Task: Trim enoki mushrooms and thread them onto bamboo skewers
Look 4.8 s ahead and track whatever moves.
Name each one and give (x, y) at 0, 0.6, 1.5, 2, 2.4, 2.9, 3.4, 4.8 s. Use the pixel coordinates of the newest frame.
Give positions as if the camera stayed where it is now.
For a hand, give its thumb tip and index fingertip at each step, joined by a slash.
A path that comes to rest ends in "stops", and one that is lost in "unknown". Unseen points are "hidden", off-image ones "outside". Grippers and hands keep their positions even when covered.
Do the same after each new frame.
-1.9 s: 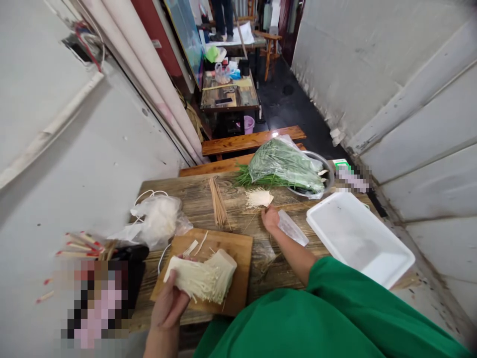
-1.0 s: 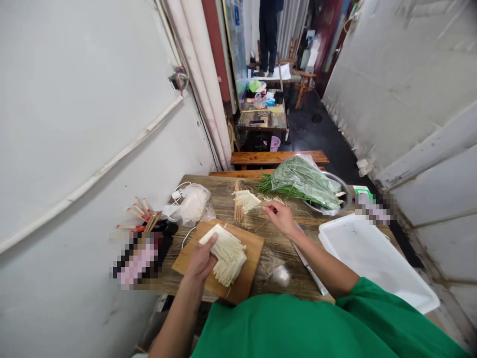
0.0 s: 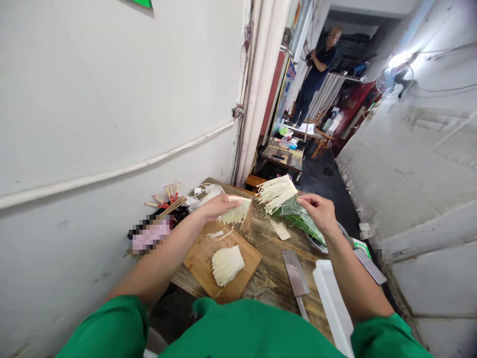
flat slab of enoki mushrooms: (236, 210) (250, 204) (235, 223) (227, 234) (222, 232) (229, 226) (239, 230) (250, 231)
enoki mushrooms on a skewer: (277, 193) (286, 197) (281, 219) (279, 226) stops
single bamboo skewer: hidden hidden hidden hidden hidden (264, 206) (271, 244) (283, 231)
left hand: (244, 204)/(247, 202) (256, 203)/(261, 198) (237, 215)/(237, 212) (228, 222)/(229, 219) (222, 222)/(222, 220) (228, 218)/(232, 215) (240, 222)/(245, 219) (253, 224)/(257, 221)

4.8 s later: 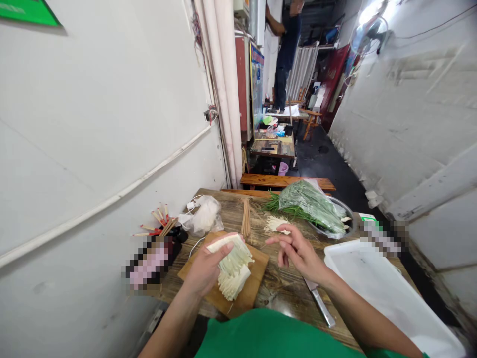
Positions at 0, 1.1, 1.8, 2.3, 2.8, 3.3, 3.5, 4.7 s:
flat slab of enoki mushrooms: (232, 252) (238, 250) (240, 255) (243, 253) (246, 252) (245, 252) (250, 250) (255, 293)
single bamboo skewer: (270, 241) (274, 241) (276, 242) (279, 242) (279, 240) (279, 241) (279, 248) (283, 291)
left hand: (233, 243)/(240, 236) (237, 241)/(245, 237) (242, 244)/(248, 238) (247, 243)/(251, 238) (251, 243)/(255, 237) (252, 244)/(256, 238) (258, 251)/(263, 244) (269, 297)/(278, 288)
right hand: (283, 243)/(276, 230) (295, 247)/(278, 241) (300, 250)/(283, 243) (301, 248)/(286, 243) (300, 245)/(284, 242) (299, 246)/(282, 241) (298, 255)/(279, 250) (297, 300)/(279, 292)

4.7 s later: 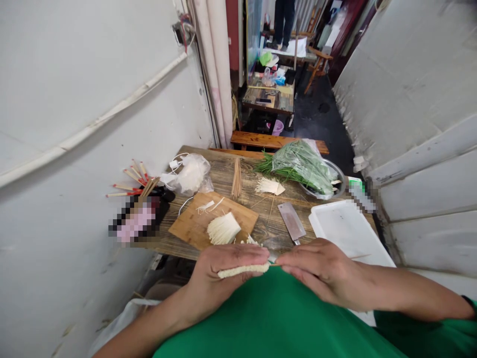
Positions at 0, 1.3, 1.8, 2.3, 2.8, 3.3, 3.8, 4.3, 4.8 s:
flat slab of enoki mushrooms: (244, 268) (256, 269) (254, 269) (251, 266) (258, 276) (259, 277) (260, 277) (260, 275) (259, 283)
single bamboo skewer: (276, 265) (284, 264) (279, 265) (282, 264) (285, 269) (284, 271) (283, 271) (287, 269) (284, 274)
left hand: (260, 271)/(271, 263) (261, 280)/(276, 264) (261, 276)/(275, 262) (257, 275)/(269, 255) (256, 285)/(277, 270) (259, 285)/(278, 272) (261, 287)/(278, 271) (264, 286)/(277, 269) (263, 296)/(276, 273)
right hand: (291, 274)/(271, 266) (293, 272)/(282, 272) (285, 273)/(277, 277) (295, 271)/(281, 271) (303, 275)/(288, 280) (298, 278)/(289, 284) (290, 279)/(285, 286) (305, 274)/(290, 275) (300, 279)/(282, 280)

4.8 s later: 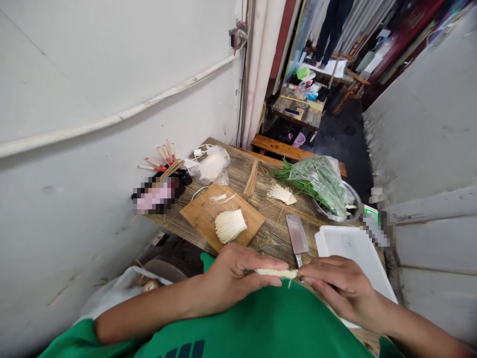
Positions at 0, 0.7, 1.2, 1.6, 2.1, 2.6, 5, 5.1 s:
flat slab of enoki mushrooms: (277, 272) (276, 270) (283, 274) (285, 278) (280, 265) (272, 254) hidden (252, 196)
single bamboo skewer: (299, 272) (302, 269) (308, 272) (309, 273) (305, 261) (295, 256) hidden hidden
left hand: (279, 286)/(294, 267) (271, 269)/(283, 263) (279, 276)/(291, 270) (284, 279)/(296, 271) (275, 262)/(284, 247) (281, 264)/(285, 251) unknown
right hand: (313, 282)/(297, 277) (311, 281)/(297, 275) (316, 287)/(302, 279) (315, 285)/(303, 287) (309, 271)/(299, 273) (301, 263)/(290, 264) (237, 210)/(235, 212) (237, 208)/(236, 212)

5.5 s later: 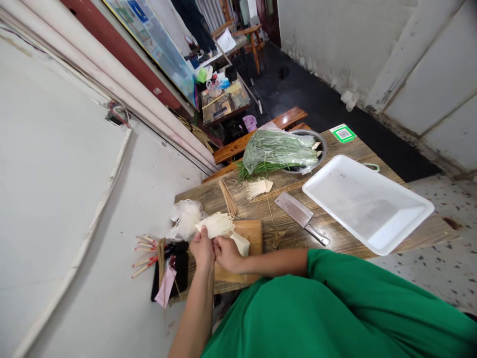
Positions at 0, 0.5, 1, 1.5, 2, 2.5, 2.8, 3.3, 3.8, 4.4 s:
flat slab of enoki mushrooms: (215, 225) (215, 228) (210, 232) (208, 234) (202, 235) (193, 245) (194, 247) (165, 253) (164, 233) (165, 231)
single bamboo skewer: hidden hidden hidden hidden (212, 236) (198, 235) (198, 229) (180, 235) (178, 220) (179, 218)
left hand: (205, 225)/(210, 229) (203, 225)/(208, 231) (192, 229)/(205, 227) (188, 232)/(196, 226) (186, 237)/(183, 228) (194, 255)/(198, 241) (192, 255)/(199, 241) (158, 252)/(180, 232) (182, 242)/(192, 237) (198, 244)/(204, 236)
right hand: (215, 249)/(212, 251) (215, 252)/(212, 257) (215, 247)/(211, 251) (211, 253)/(208, 256) (214, 238)/(209, 244) (196, 239)/(200, 244) (200, 237)/(203, 235) (177, 246)/(186, 241) (175, 231)/(183, 228) (175, 229)/(184, 226)

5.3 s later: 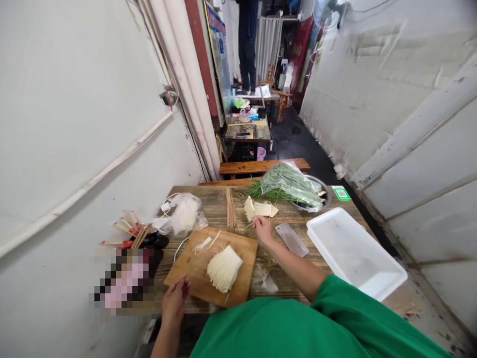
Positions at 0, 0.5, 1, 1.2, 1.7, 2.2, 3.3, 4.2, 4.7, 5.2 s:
flat slab of enoki mushrooms: (250, 209) (257, 209) (264, 209) stops
single bamboo skewer: (256, 221) (265, 224) (272, 228) stops
steel cleaver: (292, 240) (292, 240) (292, 240) (293, 240) (295, 248) (254, 251) (249, 253) (246, 252) stops

